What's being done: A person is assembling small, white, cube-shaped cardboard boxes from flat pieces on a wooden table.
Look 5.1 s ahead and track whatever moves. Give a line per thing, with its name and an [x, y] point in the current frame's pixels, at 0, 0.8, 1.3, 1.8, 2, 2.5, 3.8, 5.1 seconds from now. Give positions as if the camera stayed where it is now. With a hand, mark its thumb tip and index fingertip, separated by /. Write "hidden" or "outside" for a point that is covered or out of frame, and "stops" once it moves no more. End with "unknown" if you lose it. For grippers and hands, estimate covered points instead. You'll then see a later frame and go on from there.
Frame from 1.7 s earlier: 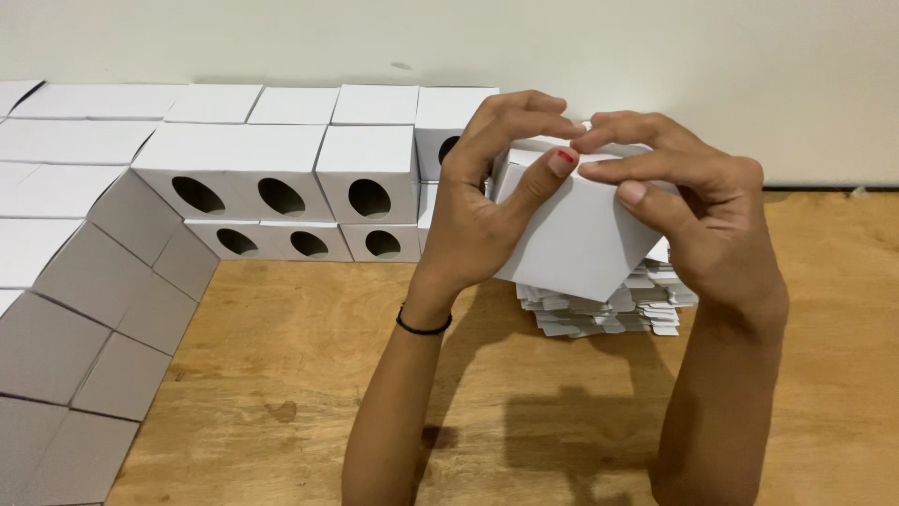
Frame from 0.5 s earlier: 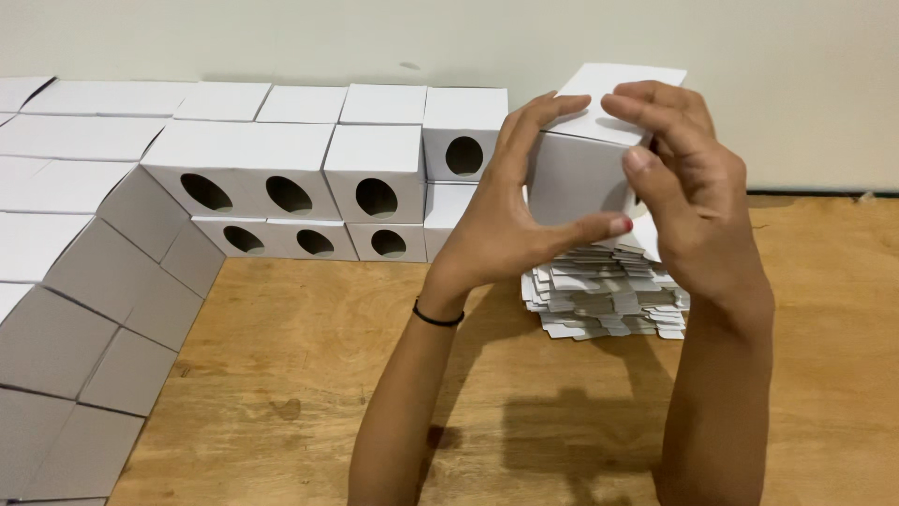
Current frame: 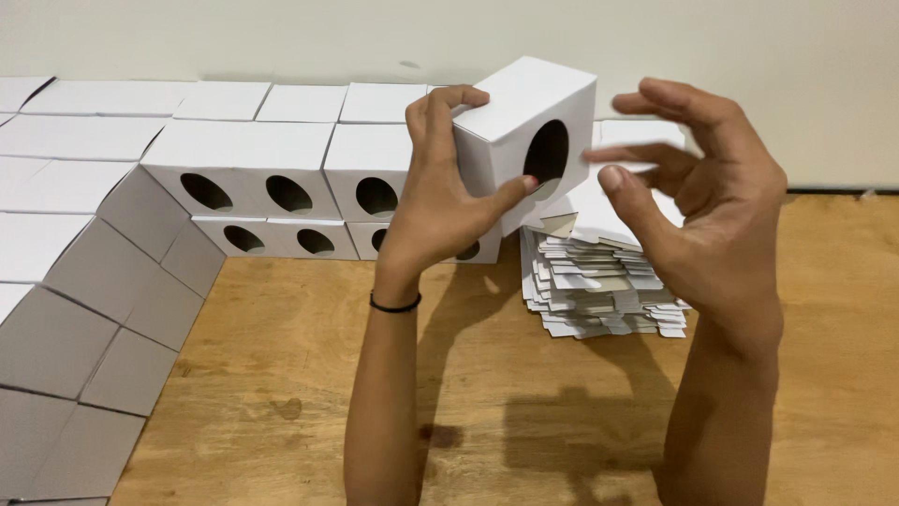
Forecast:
white cardboard box with round hole: [525, 141] [488, 153] [469, 166] [463, 167] [462, 171] stops
left hand: [535, 189]/[483, 112] [469, 192]/[467, 126] [455, 195]/[454, 148] [445, 187]/[444, 147] [441, 193]/[440, 155] [479, 207]/[454, 141] [473, 207]/[477, 149] [504, 215]/[475, 124]
right hand: [606, 180]/[649, 97] [521, 186]/[544, 127] [512, 210]/[531, 150] [537, 242]/[539, 206] [542, 243]/[550, 208] [544, 245]/[550, 209] [543, 245]/[549, 208] [542, 233]/[546, 230]

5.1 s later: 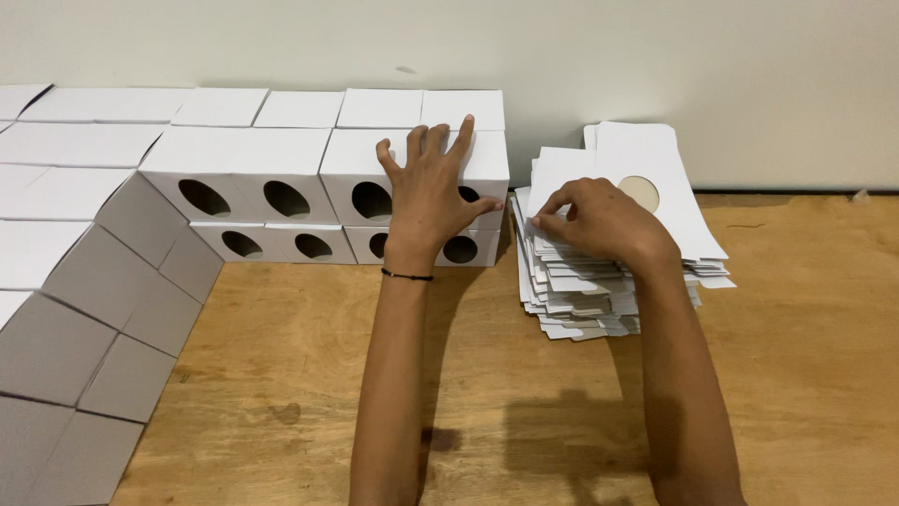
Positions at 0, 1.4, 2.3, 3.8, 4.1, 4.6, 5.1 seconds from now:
white foldable cardboard box with flaps: [632, 197] [592, 127] [619, 216] [539, 172] [553, 173] [659, 97] [742, 102]
left hand: [501, 217]/[472, 128] [578, 266]/[584, 127] [574, 274]/[526, 59] [515, 124]/[532, 100] [527, 119]/[579, 126] [624, 223]/[553, 67] [669, 237]/[573, 109]
right hand: [539, 236]/[543, 232] [534, 224]/[636, 77] [599, 319]/[615, 180] [617, 347]/[588, 187] [592, 278]/[598, 169] [699, 147]/[769, 84] [728, 142]/[808, 112]

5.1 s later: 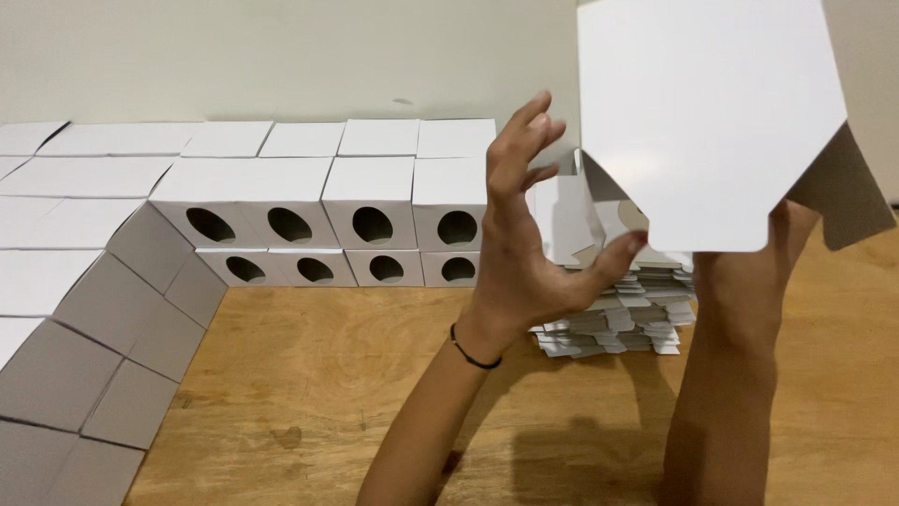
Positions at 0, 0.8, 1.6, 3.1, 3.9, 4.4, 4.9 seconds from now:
white foldable cardboard box with flaps: [709, 126] [655, 133] [611, 105] [633, 151] [631, 190] [640, 195] [654, 196]
left hand: [645, 250]/[549, 136] [548, 188]/[488, 138] [513, 175]/[429, 98] [552, 198]/[572, 114] [589, 189]/[577, 114] [558, 179]/[567, 131] [585, 191]/[541, 231]
right hand: [694, 163]/[763, 135] [624, 194]/[638, 168] [633, 180]/[645, 233] [686, 151]/[712, 102] [697, 146]/[649, 154] [702, 176]/[666, 182] [756, 154]/[736, 226]

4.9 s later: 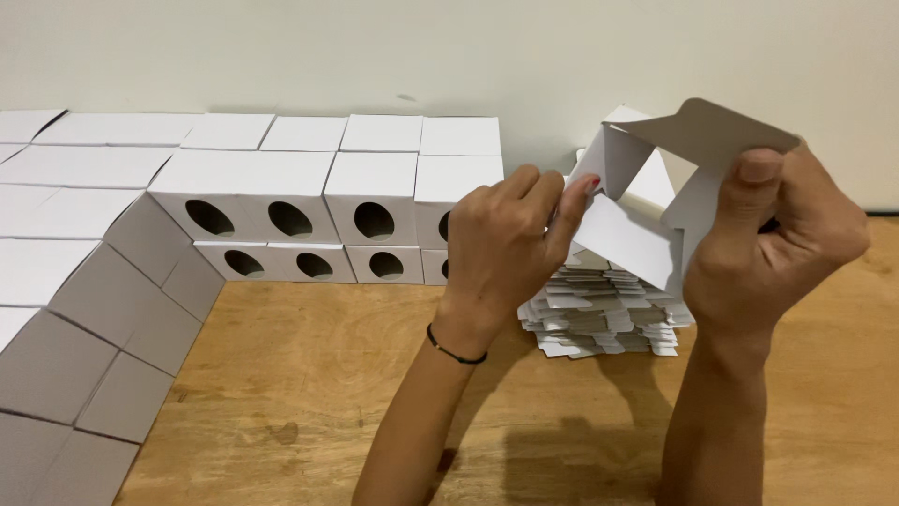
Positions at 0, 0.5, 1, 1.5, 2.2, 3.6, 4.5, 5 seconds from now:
white foldable cardboard box with flaps: [660, 197] [658, 193] [640, 207] [731, 173] [630, 138] [647, 208] [641, 241] [643, 249]
left hand: [591, 190]/[546, 229] [586, 214]/[529, 247] [567, 195]/[522, 236] [607, 210]/[559, 235] [639, 219]/[600, 181] [646, 220]/[650, 228] [660, 319]/[668, 264] [664, 294]/[672, 263]
right hand: [765, 156]/[741, 228] [751, 165]/[706, 186] [702, 191]/[665, 214] outside/[842, 247] [662, 191]/[729, 90] [651, 197]/[682, 157] [759, 178]/[750, 182] [765, 154]/[741, 167]

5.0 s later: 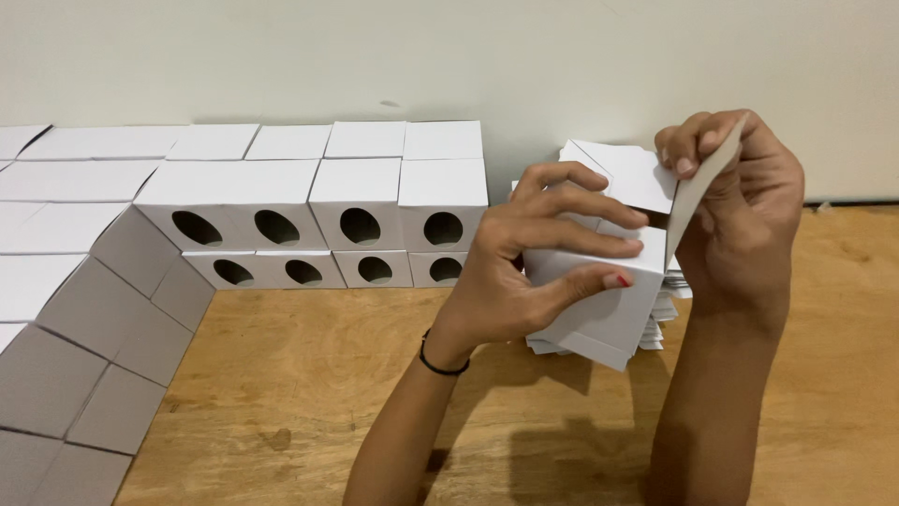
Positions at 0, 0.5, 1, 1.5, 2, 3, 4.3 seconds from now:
white foldable cardboard box with flaps: [611, 246] [625, 241] [663, 234] [583, 197] [579, 192] [596, 190] [599, 146]
left hand: [630, 288]/[636, 258] [601, 263]/[591, 254] [564, 199]/[580, 183] [553, 207]/[530, 156] [554, 204]/[540, 146] [538, 207]/[528, 153] [574, 238]/[523, 105]
right hand: [720, 152]/[702, 165] [752, 165]/[760, 165] [822, 187]/[796, 173] [606, 200]/[620, 124] [605, 206]/[651, 175] [634, 245]/[635, 113] [651, 222]/[642, 137]

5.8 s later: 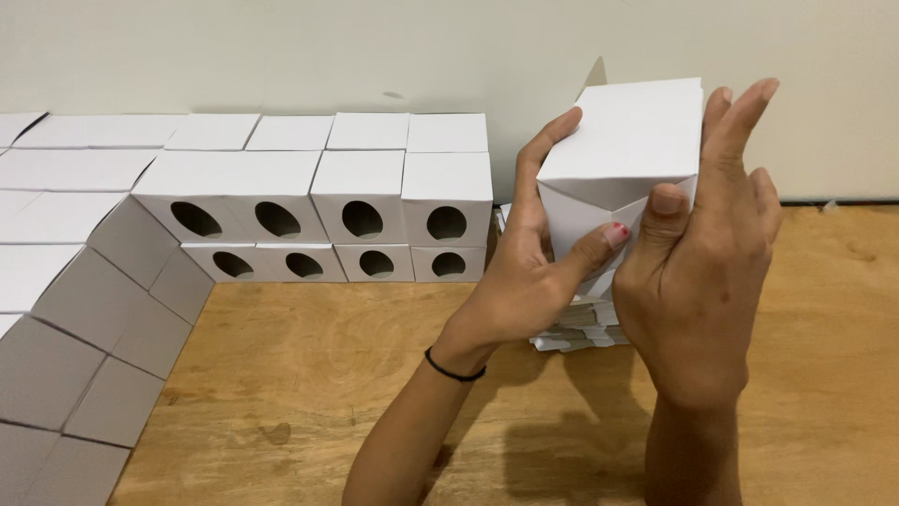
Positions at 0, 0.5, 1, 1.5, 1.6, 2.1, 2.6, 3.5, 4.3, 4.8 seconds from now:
white foldable cardboard box with flaps: [621, 176] [632, 176] [590, 152] [548, 142] [542, 145] [520, 136] [581, 146] [573, 203] [551, 193] [538, 192]
left hand: [624, 236]/[578, 120] [632, 241]/[589, 126] [596, 215]/[532, 111] [549, 185]/[469, 101] [539, 181]/[466, 103] [506, 167]/[437, 95] [497, 252]/[473, 136] [581, 264]/[495, 89] [557, 256]/[462, 73] [536, 250]/[444, 71]
right hand: [678, 188]/[771, 102] [684, 185]/[781, 109] [643, 198]/[707, 112] [614, 205]/[682, 120] [604, 199]/[663, 116] [603, 195]/[619, 140] [662, 219]/[637, 148] [608, 223]/[608, 190] [599, 226]/[616, 241] [624, 228]/[605, 209]

